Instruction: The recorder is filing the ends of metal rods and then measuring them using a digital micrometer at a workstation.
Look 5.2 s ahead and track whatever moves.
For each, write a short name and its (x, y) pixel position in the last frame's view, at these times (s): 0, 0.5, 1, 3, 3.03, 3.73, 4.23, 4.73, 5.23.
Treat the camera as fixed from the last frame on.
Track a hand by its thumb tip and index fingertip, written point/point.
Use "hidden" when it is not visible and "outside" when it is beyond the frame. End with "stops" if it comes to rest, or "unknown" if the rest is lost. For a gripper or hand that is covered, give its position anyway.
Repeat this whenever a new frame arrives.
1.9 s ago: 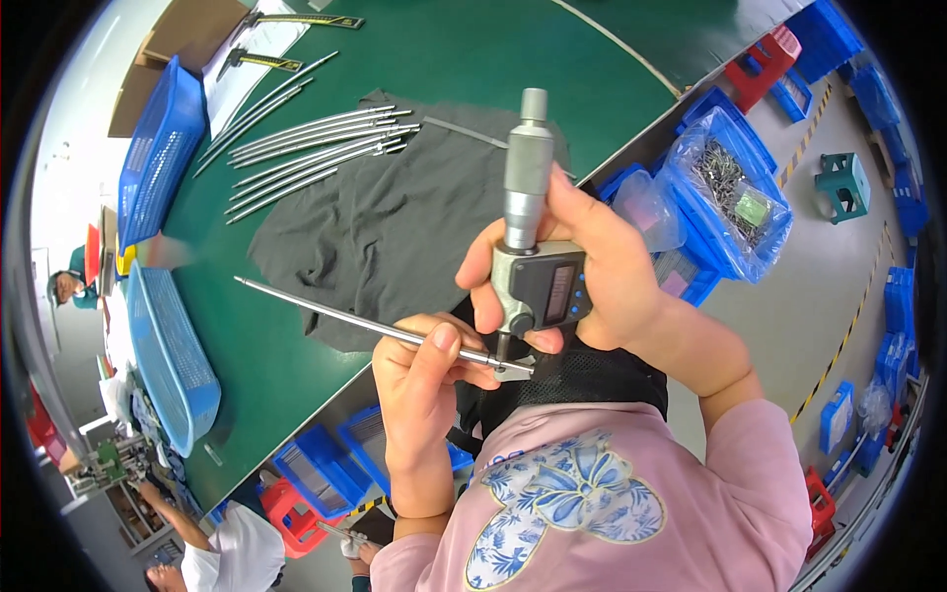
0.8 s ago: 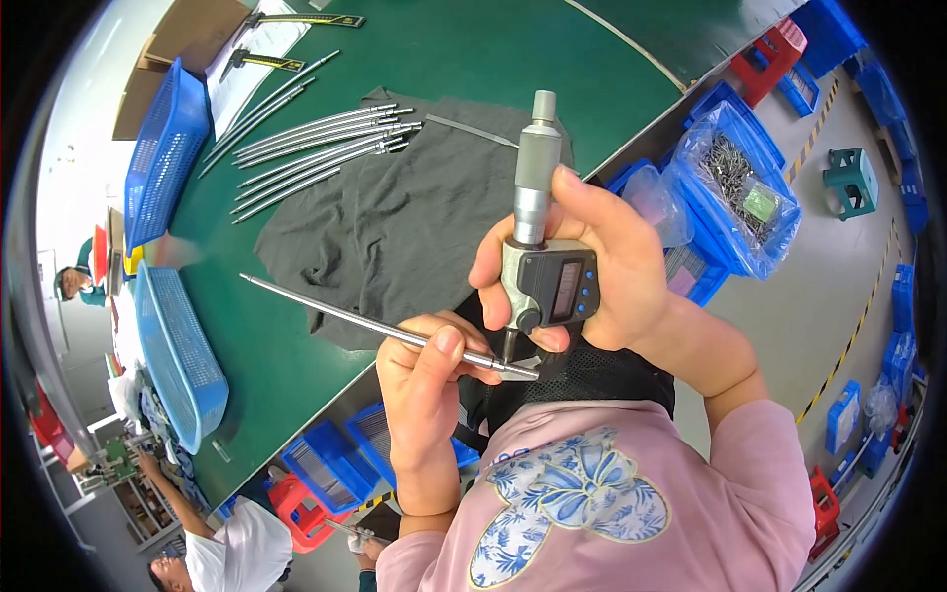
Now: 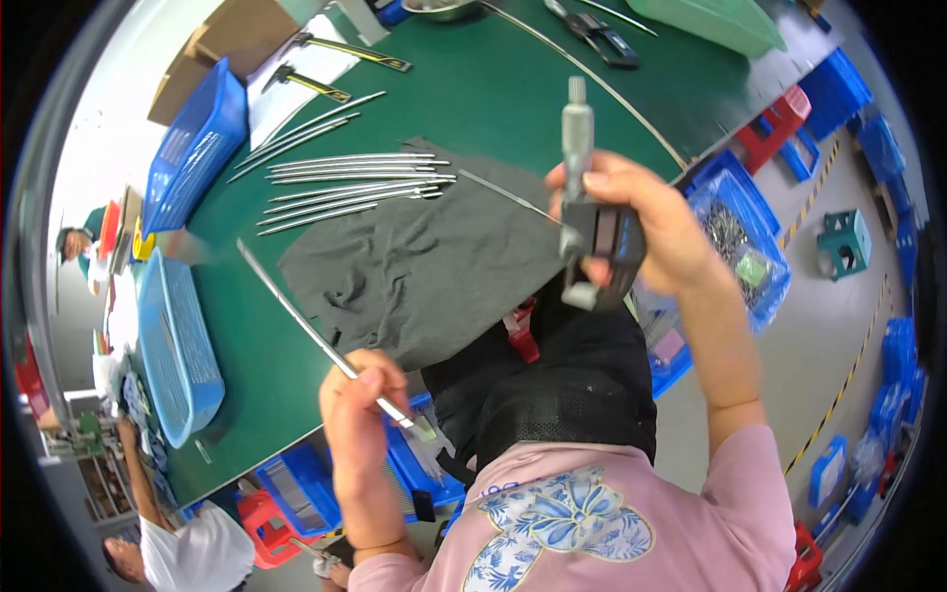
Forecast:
digital micrometer: (592, 219) (562, 113) (557, 102) (323, 189) (323, 190) (307, 184) (312, 176) (311, 157) (456, 263)
steel rod with collar: (326, 348) (424, 315) (423, 309) (414, 314) stops
dark gray cloth: (422, 259) (422, 259) (422, 259) (434, 276) (434, 278) (436, 277) (435, 276) (433, 266) (433, 266)
left hand: (368, 369)/(392, 383) (379, 416)/(360, 416) (359, 373)/(338, 366) (326, 250)/(327, 240) (324, 250)/(326, 240) (311, 245)/(319, 234) (312, 243)/(322, 240) (308, 262)/(294, 254) (411, 325)/(442, 280)
right hand: (595, 152)/(551, 187) (524, 95)/(557, 104) (531, 86)/(562, 85) (320, 165)/(310, 192) (318, 164)/(309, 189) (305, 158)/(293, 174) (310, 145)/(298, 172) (316, 130)/(298, 158) (482, 240)/(434, 202)

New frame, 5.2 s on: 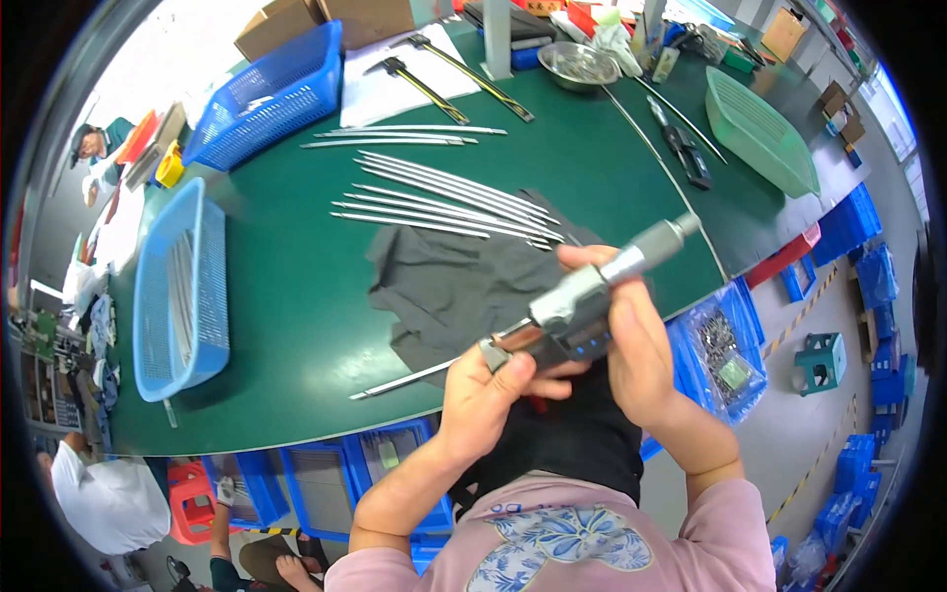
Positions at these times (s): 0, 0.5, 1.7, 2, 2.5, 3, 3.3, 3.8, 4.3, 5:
digital micrometer: (577, 308) (636, 421) (620, 433) (626, 441) (622, 432) (623, 434) (622, 434) (621, 430) (613, 427) (605, 425)
left hand: (516, 350)/(538, 318) (581, 439)/(603, 427) (571, 445)/(589, 440) (581, 448)/(596, 445) (575, 444)/(593, 443) (579, 447)/(594, 445) (579, 447)/(594, 445) (576, 446)/(594, 442) (570, 444)/(584, 440) (565, 439)/(579, 436)
right hand: (624, 297)/(574, 252) (722, 408)/(716, 397) (694, 420)/(688, 416) (694, 427)/(689, 416) (700, 414)/(691, 414) (696, 425)/(690, 412) (694, 421)/(687, 413) (689, 417)/(682, 413) (684, 413)/(676, 412) (620, 469)/(599, 449)

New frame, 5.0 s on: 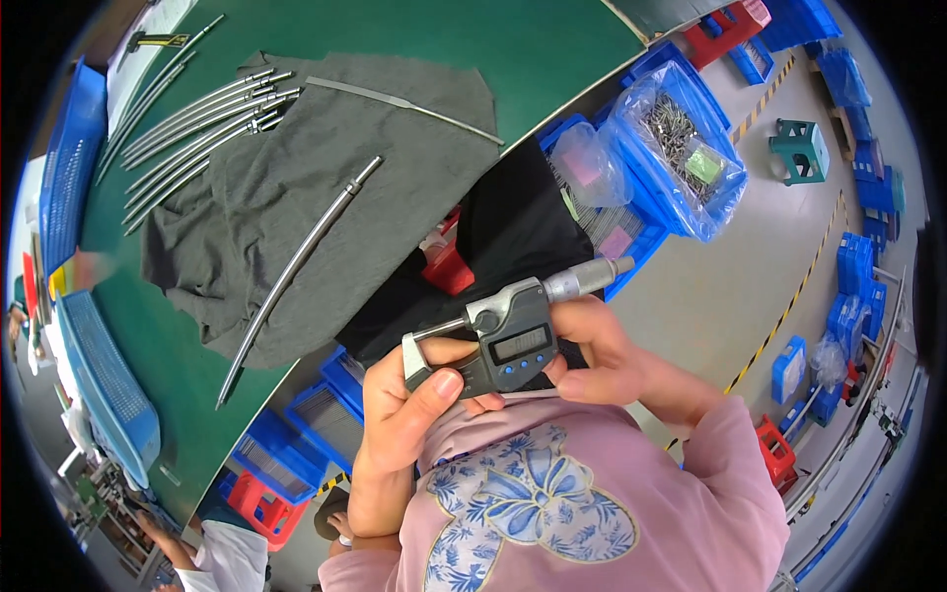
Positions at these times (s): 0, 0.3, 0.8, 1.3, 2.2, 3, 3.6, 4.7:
left hand: (445, 374)/(479, 347) (451, 377)/(473, 345) (435, 373)/(463, 346) (448, 384)/(478, 355) (439, 381)/(464, 353) (443, 394)/(476, 365) stops
right hand: (551, 385)/(519, 352) (512, 372)/(485, 343) (582, 281)/(564, 268) (596, 296)/(585, 277) (514, 362)/(495, 327) (582, 311)/(571, 296) (571, 311)/(573, 278) (508, 383)/(485, 347)

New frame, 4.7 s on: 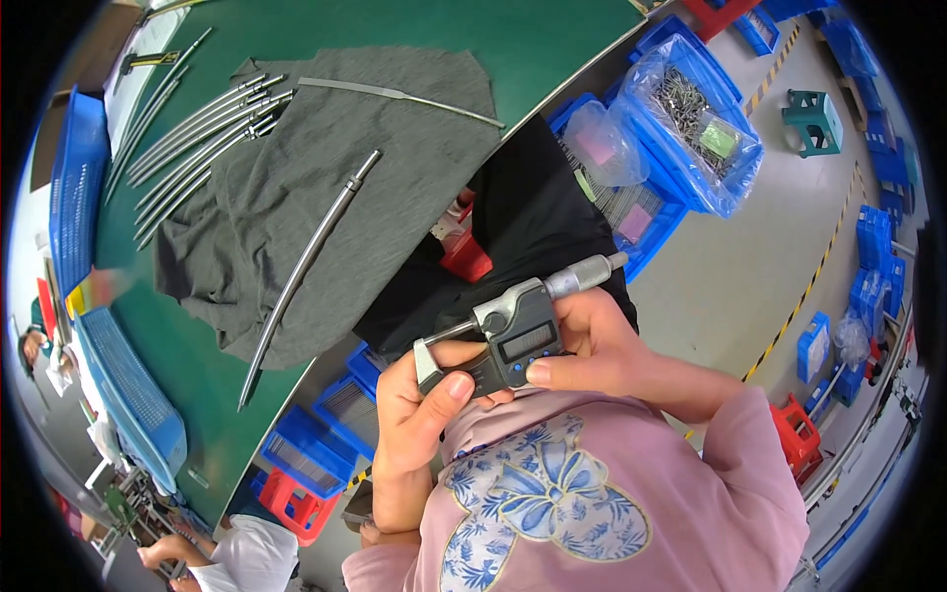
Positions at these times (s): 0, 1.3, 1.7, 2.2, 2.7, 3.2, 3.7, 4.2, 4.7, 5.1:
digital micrometer: (518, 320) (522, 322) (503, 321) (524, 332) (511, 326) (579, 198) outside outside stops
steel rod with collar: (299, 271) (299, 271) (299, 271) (299, 271) (299, 271) (299, 271) (317, 291) (341, 306) stops
thin flat metal file: (401, 96) (401, 96) (401, 96) (401, 96) (401, 96) (401, 96) (401, 96) (403, 98) (491, 155) (476, 244)
left hand: (462, 380)/(487, 346) (467, 382)/(489, 349) (445, 381)/(475, 350) (464, 387)/(493, 354) (456, 388)/(479, 354) (595, 308)/(561, 236) (380, 217)/(365, 200) (417, 241)/(403, 232) (420, 239)/(413, 226) (419, 236)/(411, 223)
right hand: (527, 371)/(503, 334) (525, 369)/(498, 316) (586, 282)/(569, 252) (609, 289)/(592, 272) (536, 385)/(504, 331) (613, 145)/(554, 136) outside (440, 90)/(458, 77) (539, 181)/(537, 160) (506, 266)/(475, 226)

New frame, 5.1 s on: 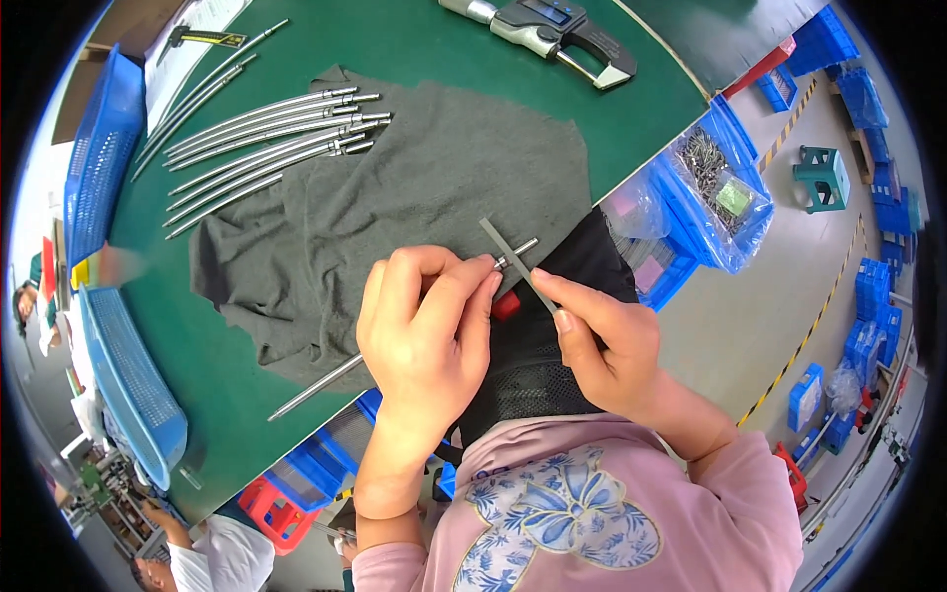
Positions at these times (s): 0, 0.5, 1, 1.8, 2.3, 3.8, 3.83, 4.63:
thin flat metal file: (542, 293) (533, 290) (541, 307) (511, 263) (505, 256) (582, 219) (576, 228) (559, 231)
right hand: (557, 313)/(539, 275) (557, 315)/(527, 272) (572, 339)/(542, 293) (556, 316)/(518, 264) (551, 308)/(510, 252) (554, 242)/(553, 225) (544, 246)/(545, 230) (529, 241)/(539, 241)

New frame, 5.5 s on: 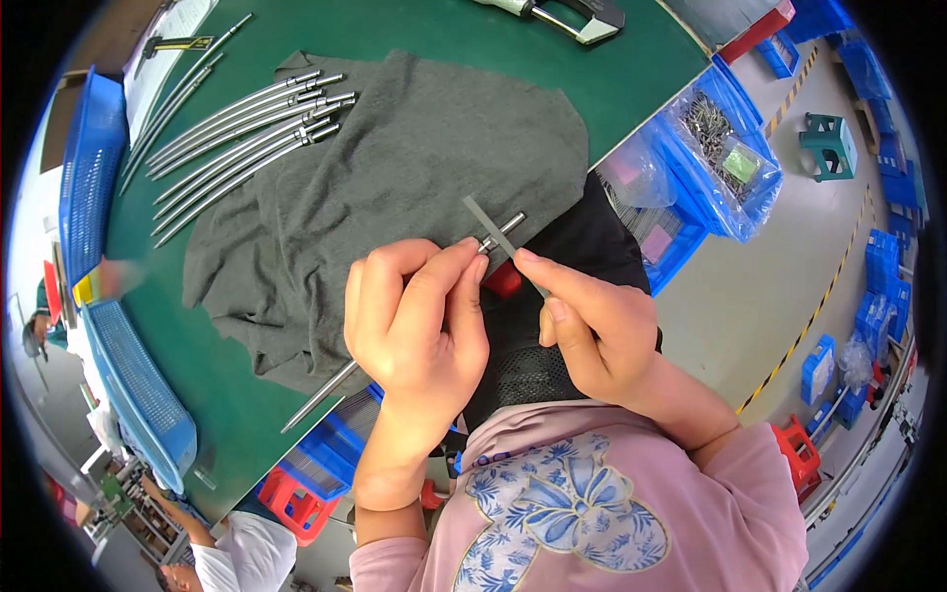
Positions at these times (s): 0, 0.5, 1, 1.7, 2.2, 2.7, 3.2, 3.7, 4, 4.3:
thin flat metal file: (527, 269) (521, 262) (510, 248) (538, 289) (571, 312) (566, 286) (568, 284) (570, 285) (554, 291) (541, 285)
left hand: (473, 262)/(467, 248) (473, 259)/(473, 246) (473, 255)/(472, 247) (468, 255)/(468, 243) (464, 263)/(457, 247) (464, 273)/(456, 261) (461, 255)/(450, 246) (457, 261)/(449, 256) (454, 252)/(447, 238) (457, 254)/(450, 230)
right hand: (556, 296)/(521, 253) (553, 297)/(516, 258) (555, 294)/(516, 250) (561, 305)/(521, 263) (584, 337)/(563, 305) (575, 309)/(560, 274) (582, 304)/(563, 271) (585, 307)/(565, 273) (578, 316)/(548, 278) (568, 312)/(537, 272)

